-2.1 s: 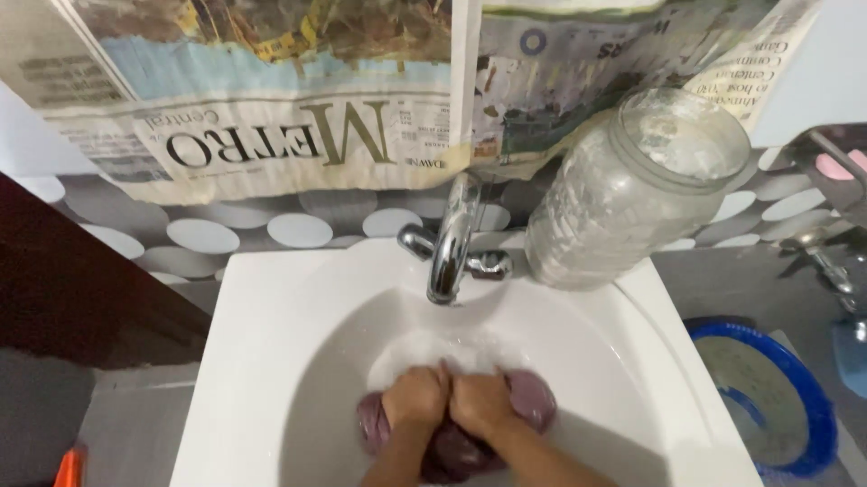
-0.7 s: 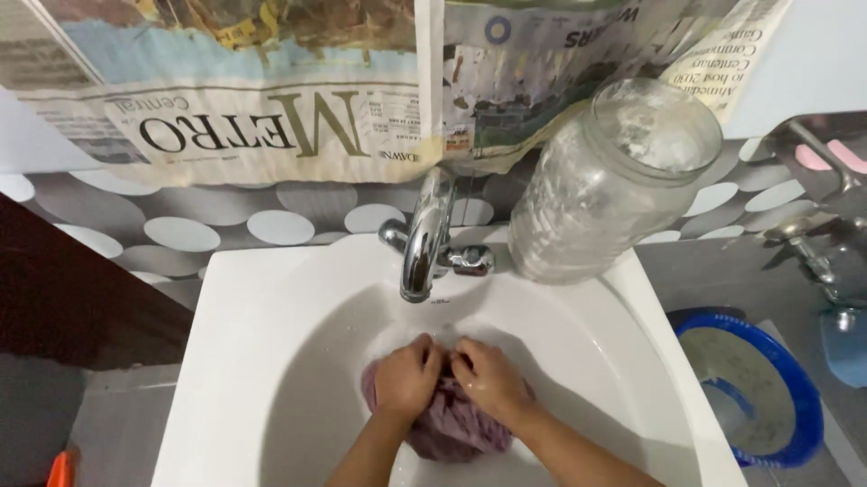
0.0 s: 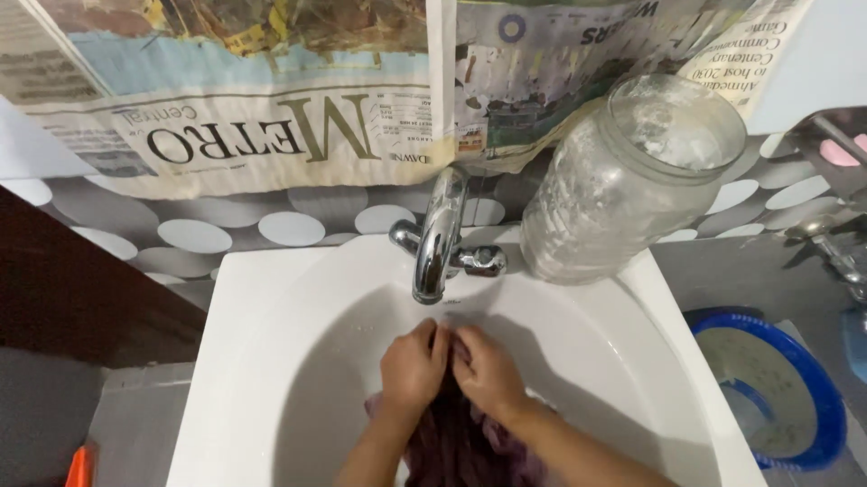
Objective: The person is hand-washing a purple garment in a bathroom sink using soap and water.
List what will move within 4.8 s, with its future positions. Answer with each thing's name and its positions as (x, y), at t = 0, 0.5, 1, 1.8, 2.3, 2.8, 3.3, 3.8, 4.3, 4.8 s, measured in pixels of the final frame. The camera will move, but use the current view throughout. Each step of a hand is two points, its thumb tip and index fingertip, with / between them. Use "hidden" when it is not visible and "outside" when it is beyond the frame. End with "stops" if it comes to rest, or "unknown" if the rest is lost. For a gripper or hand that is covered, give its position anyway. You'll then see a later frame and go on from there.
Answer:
purple garment: (454, 436) (467, 451) (458, 406) (450, 397) (454, 414) (461, 387) (458, 450) (464, 417) (445, 442) (405, 424)
left hand: (438, 339)/(429, 355) (465, 396)/(445, 392) (450, 395)/(434, 382) (443, 363)/(435, 357) (452, 376)/(436, 395) (452, 424)/(447, 390) outside (399, 486)/(378, 427) (440, 374)/(439, 356) (297, 370)/(320, 363)
right hand: (456, 359)/(454, 343) (455, 419)/(455, 393) (449, 428)/(447, 391) (448, 388)/(452, 353) (446, 388)/(452, 386) (497, 411)/(506, 382) (506, 432)/(501, 388) (519, 312)/(511, 307) (438, 398)/(446, 339) (568, 341)/(545, 333)

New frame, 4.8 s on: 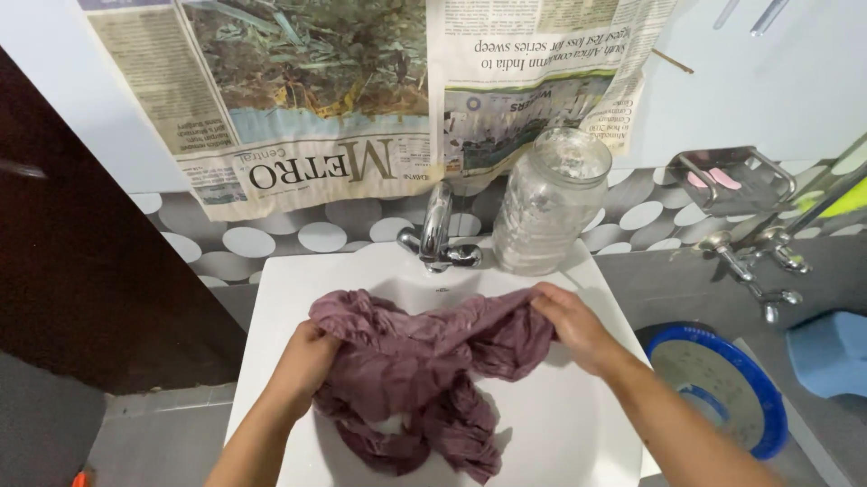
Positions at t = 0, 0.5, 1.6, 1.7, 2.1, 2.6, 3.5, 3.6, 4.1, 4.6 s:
purple garment: (417, 365) (466, 367) (447, 373) (456, 370) (463, 395) (462, 409) (462, 402) (468, 391) (470, 394) (471, 387)
left hand: (340, 325)/(355, 322) (399, 329)/(452, 329) (427, 337)/(455, 334) (437, 340)/(463, 337) (420, 343)/(449, 333) (424, 336)/(452, 331) (418, 333)/(449, 326) (423, 334)/(455, 324) (432, 344)/(457, 330) (437, 345)/(466, 338)
right hand: (530, 305)/(515, 302) (474, 283)/(463, 280) (445, 339)/(447, 337) (452, 307)/(455, 311) (444, 340)/(448, 338) (446, 346)/(454, 344) (448, 352)/(456, 354) (451, 333)/(460, 335) (452, 325)/(460, 325) (451, 319)/(462, 325)

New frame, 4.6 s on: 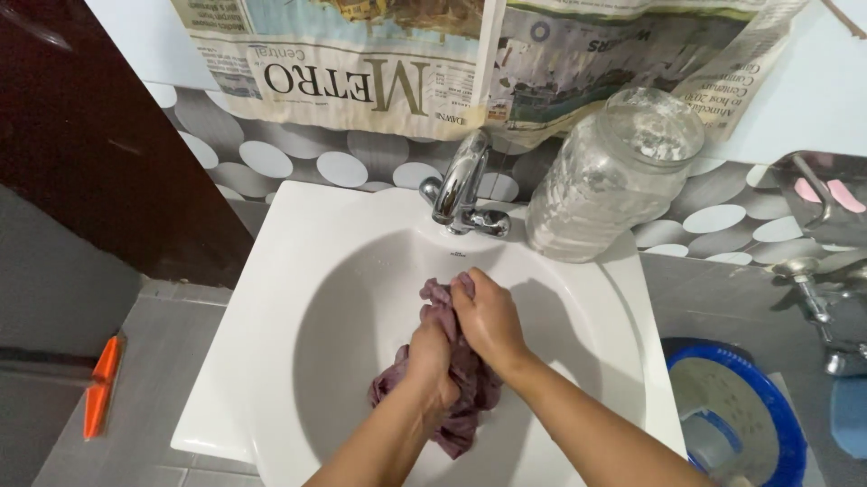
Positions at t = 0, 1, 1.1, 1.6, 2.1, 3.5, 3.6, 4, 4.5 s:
purple garment: (455, 365) (451, 344) (450, 341) (443, 311) (445, 352) (436, 351) (438, 363) (440, 369) (454, 362)
left hand: (431, 312)/(465, 311) (396, 290)/(407, 305) (401, 303)/(393, 314) (355, 285)/(382, 287) (408, 304)/(448, 304) (405, 283)/(433, 287) (409, 286)/(443, 294) (423, 289)/(447, 295) (438, 295)/(460, 303)
right hand: (449, 289)/(460, 298) (504, 276)/(504, 289) (504, 290)/(502, 298) (553, 289)/(517, 282) (457, 294)/(444, 297) (464, 281)/(471, 277) (420, 308)/(437, 300) (413, 303)/(433, 311) (420, 285)/(435, 287)

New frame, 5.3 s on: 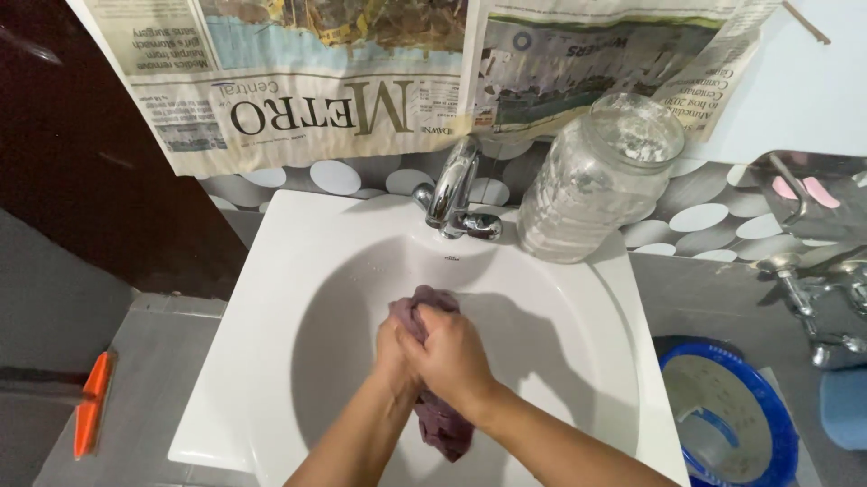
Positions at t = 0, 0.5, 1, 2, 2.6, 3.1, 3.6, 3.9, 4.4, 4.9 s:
purple garment: (433, 376) (440, 376) (436, 375) (434, 338) (423, 343) (429, 341) (429, 355) (434, 344) (422, 354) (426, 355)
left hand: (423, 298)/(440, 305) (422, 296)/(444, 302) (411, 287)/(431, 293) (426, 363)/(405, 355) (413, 304)/(437, 305) (427, 305)/(447, 308) (422, 309)/(441, 312) (419, 306)/(444, 307) (421, 304)/(445, 304) (406, 307)/(431, 307)
right hand: (403, 317)/(422, 319) (403, 311)/(422, 309) (404, 302)/(423, 298) (467, 338)/(472, 340) (417, 298)/(427, 307) (424, 286)/(439, 308) (417, 291)/(431, 312) (420, 293)/(434, 313) (422, 284)/(437, 304) (409, 307)/(426, 324)

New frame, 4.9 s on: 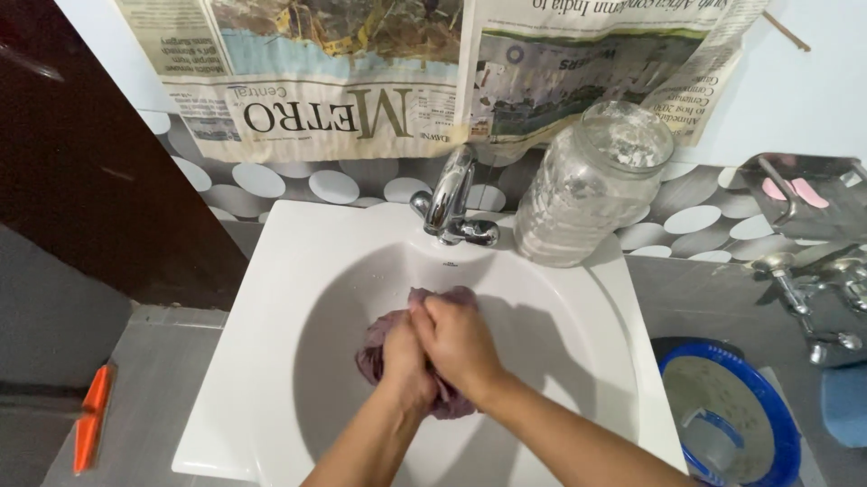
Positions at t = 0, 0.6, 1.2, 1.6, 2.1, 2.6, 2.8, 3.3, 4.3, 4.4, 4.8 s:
purple garment: (425, 354) (437, 343) (436, 332) (412, 326) (420, 317) (432, 324) (424, 319) (429, 326) (431, 359) (426, 365) (433, 365)
left hand: (405, 308)/(430, 307) (413, 280)/(434, 286) (428, 366)/(422, 370) (410, 297)/(425, 289) (417, 317)/(430, 319) (430, 332)/(446, 326) (422, 314)/(436, 309) (433, 317)/(448, 320) (398, 312)/(430, 321) (422, 325)/(451, 331) (428, 324)/(449, 327)
right hand: (408, 306)/(425, 324) (440, 267)/(449, 282) (455, 354)/(461, 356) (441, 311)/(439, 301) (397, 332)/(423, 332) (434, 294)/(449, 298) (417, 323)/(431, 322) (446, 298)/(457, 293) (433, 300)/(436, 300) (405, 316)/(425, 327) (426, 306)/(443, 328)

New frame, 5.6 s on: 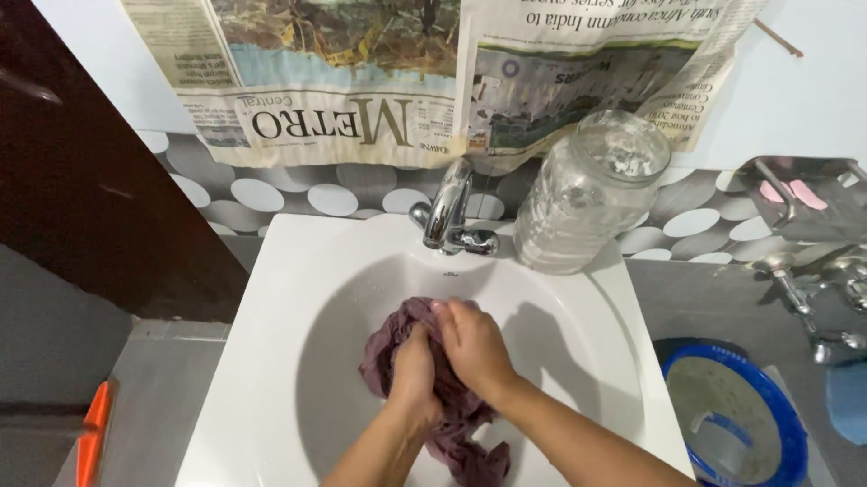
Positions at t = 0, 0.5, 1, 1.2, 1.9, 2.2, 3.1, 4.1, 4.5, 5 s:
purple garment: (436, 372) (445, 356) (450, 377) (457, 384) (439, 347) (448, 352) (447, 339) (446, 373) (453, 364) (448, 382)
left hand: (417, 324)/(446, 328) (426, 305)/(421, 320) (436, 355)/(414, 344) (432, 349)/(410, 349) (433, 348)/(415, 324) (447, 316)/(431, 318) (437, 336)/(431, 333) (433, 353)/(417, 338) (448, 328)/(446, 346) (438, 323)/(416, 320)
right hand: (436, 315)/(451, 329) (450, 312)/(457, 313) (450, 351)/(461, 342) (455, 345)/(477, 335) (465, 337)/(470, 316) (455, 314)/(450, 317) (453, 336)/(459, 344) (452, 344)/(463, 329) (458, 337)/(457, 335) (452, 330)/(460, 322)

